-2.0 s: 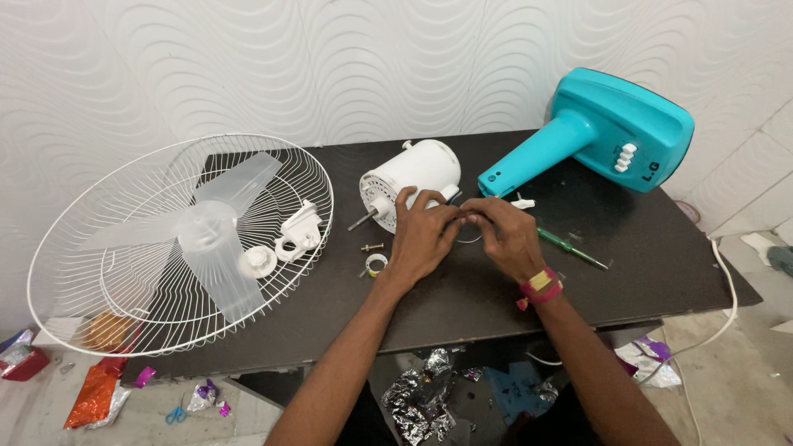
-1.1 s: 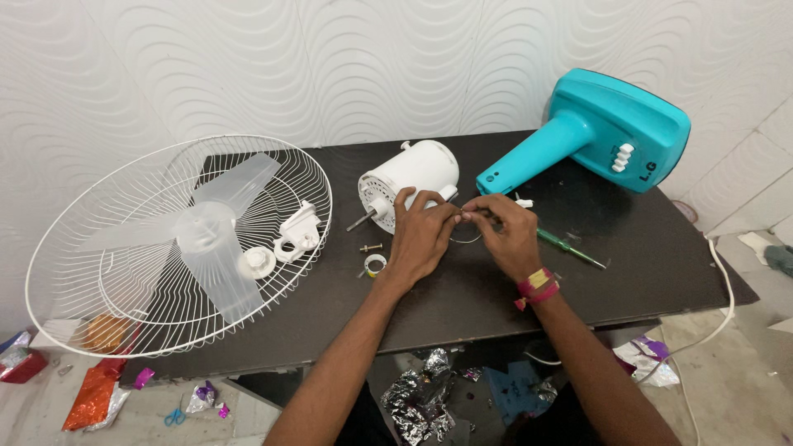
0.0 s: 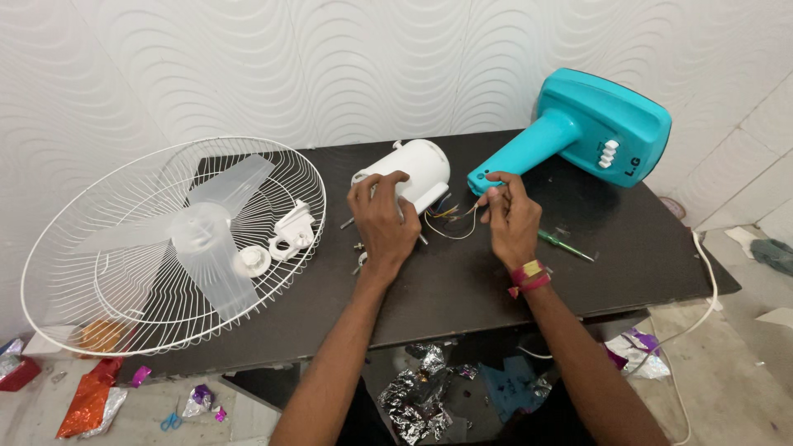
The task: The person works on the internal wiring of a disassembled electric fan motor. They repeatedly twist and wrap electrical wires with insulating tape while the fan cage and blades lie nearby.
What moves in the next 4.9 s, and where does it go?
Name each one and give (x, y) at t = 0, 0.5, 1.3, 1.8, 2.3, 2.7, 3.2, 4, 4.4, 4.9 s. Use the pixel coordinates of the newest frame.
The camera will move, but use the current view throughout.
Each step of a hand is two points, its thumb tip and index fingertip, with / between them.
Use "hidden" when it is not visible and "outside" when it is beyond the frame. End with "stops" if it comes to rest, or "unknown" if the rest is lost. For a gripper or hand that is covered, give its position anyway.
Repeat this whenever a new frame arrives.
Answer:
left hand: (401, 200)/(404, 180) (401, 197)/(403, 180) (409, 205)/(415, 190) (411, 206)/(417, 202) (458, 234)/(447, 208) (449, 218)/(444, 213) (441, 212)/(447, 205) (437, 237)/(447, 234) (437, 239)/(452, 239) (442, 241)/(447, 243)
right hand: (491, 185)/(488, 178) (452, 219)/(457, 204) (478, 194)/(473, 199) (447, 248)/(449, 228) (458, 211)/(456, 211) (472, 206)/(453, 206) (469, 206)/(461, 191) (468, 221)/(457, 205) (462, 201)/(462, 195) (449, 182)/(448, 167)

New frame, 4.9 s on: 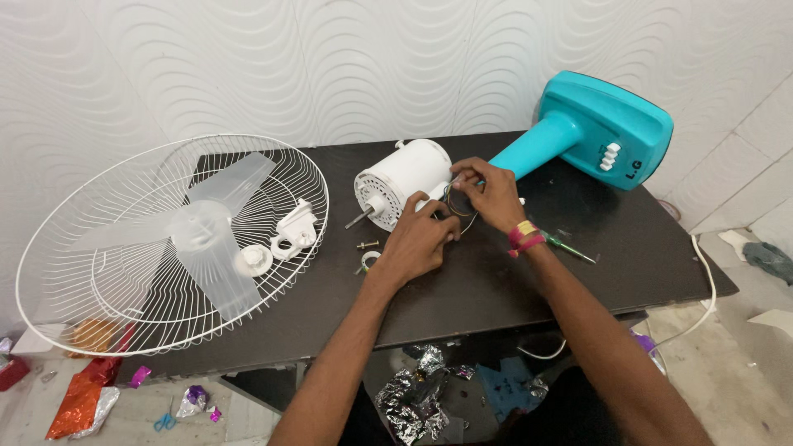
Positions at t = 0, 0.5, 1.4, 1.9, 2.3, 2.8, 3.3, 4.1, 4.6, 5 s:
small piece of clear tape: hidden (499, 275) (499, 275) (499, 275) (499, 278) (498, 276) (504, 275) (462, 213) stops
left hand: (447, 239)/(452, 241) (450, 227)/(453, 223) (452, 227)/(452, 222) (451, 227)/(452, 223) (454, 228)/(453, 223) (450, 228)/(455, 221) (446, 230)/(459, 225) (454, 221)/(454, 216) (449, 215)/(454, 211) (453, 214)/(457, 206)
right hand: (454, 181)/(453, 166) (516, 249)/(508, 240) (525, 277)/(519, 269) (508, 287)/(512, 272) (509, 280)/(509, 275) (509, 278)/(510, 272) (510, 272)/(508, 275) (471, 214)/(470, 216) (466, 213)/(463, 214) (464, 216)/(461, 215)

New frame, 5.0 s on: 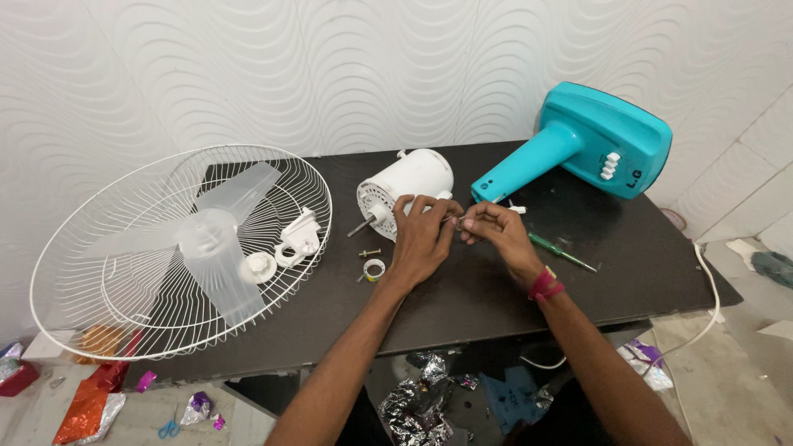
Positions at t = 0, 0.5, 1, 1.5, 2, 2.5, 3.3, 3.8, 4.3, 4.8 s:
left hand: (455, 220)/(459, 213) (462, 224)/(462, 213) (457, 219)/(458, 215) (456, 220)/(457, 215) (456, 220)/(456, 216) (456, 221)/(456, 217) (459, 221)/(457, 213) (460, 230)/(456, 185) (456, 232)/(454, 193) (456, 222)/(452, 214)
right hand: (467, 223)/(464, 222) (469, 224)/(464, 219) (472, 227)/(469, 208) (473, 227)/(465, 222) (468, 231)/(463, 228) (472, 222)/(470, 225) (461, 229)/(465, 210) (482, 207)/(479, 206) (455, 227)/(472, 203) (465, 214)/(491, 200)

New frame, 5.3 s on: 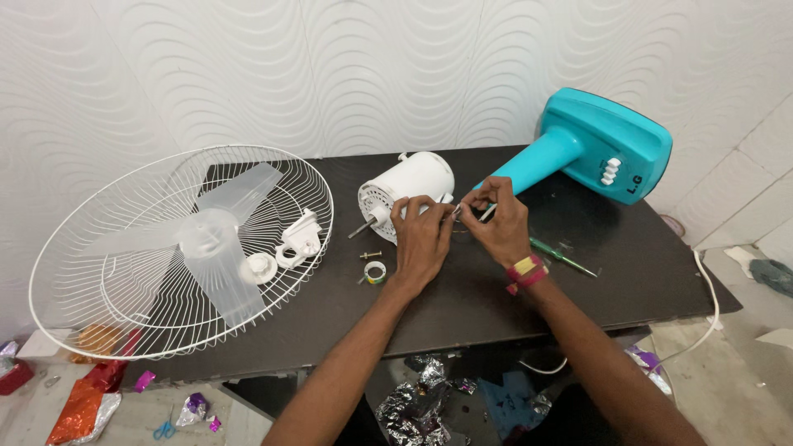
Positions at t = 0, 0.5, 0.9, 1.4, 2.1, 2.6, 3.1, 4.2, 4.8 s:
left hand: (454, 217)/(453, 211) (452, 216)/(450, 211) (454, 218)/(453, 213) (456, 220)/(456, 215) (454, 220)/(454, 213) (450, 217)/(449, 214) (450, 218)/(449, 213) (449, 219)/(454, 218) (445, 228)/(454, 229)
right hand: (460, 202)/(485, 185) (477, 195)/(489, 183) (466, 207)/(482, 193) (465, 211)/(483, 193) (465, 211)/(488, 188) (462, 217)/(460, 214) (460, 213)/(457, 209) (457, 218)/(458, 210) (464, 216)/(460, 204)

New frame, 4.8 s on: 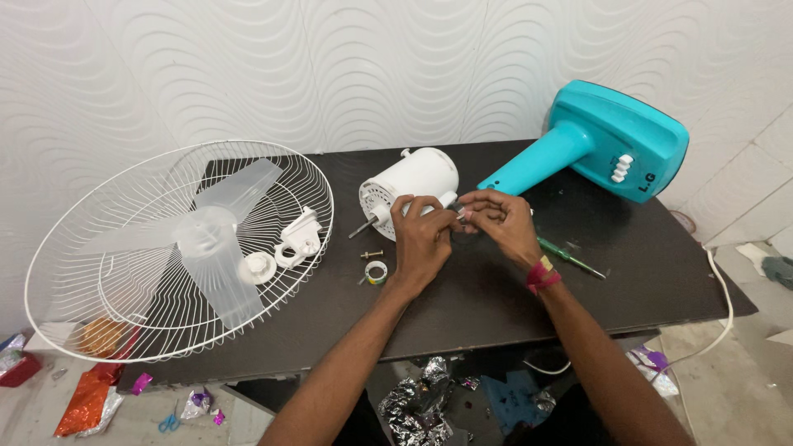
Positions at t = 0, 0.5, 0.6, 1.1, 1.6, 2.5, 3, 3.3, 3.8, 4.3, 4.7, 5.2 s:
left hand: (448, 226)/(457, 227) (453, 225)/(458, 229) (453, 225)/(458, 227) (457, 221)/(458, 210) (458, 217)/(457, 213) (457, 216)/(454, 211) (458, 219)/(455, 214) (456, 216)/(456, 211) (457, 214)/(458, 212) (460, 219)/(455, 220) (459, 221)/(452, 217) (455, 217)/(454, 211)
right hand: (468, 213)/(463, 200) (468, 218)/(466, 198) (467, 214)/(465, 197) (466, 216)/(465, 202) (486, 195)/(480, 193) (470, 211)/(466, 209) (466, 214)/(466, 224) (467, 215)/(466, 219) (476, 212)/(472, 203) (480, 199)/(485, 199) (463, 213)/(467, 210) (464, 212)/(464, 208)

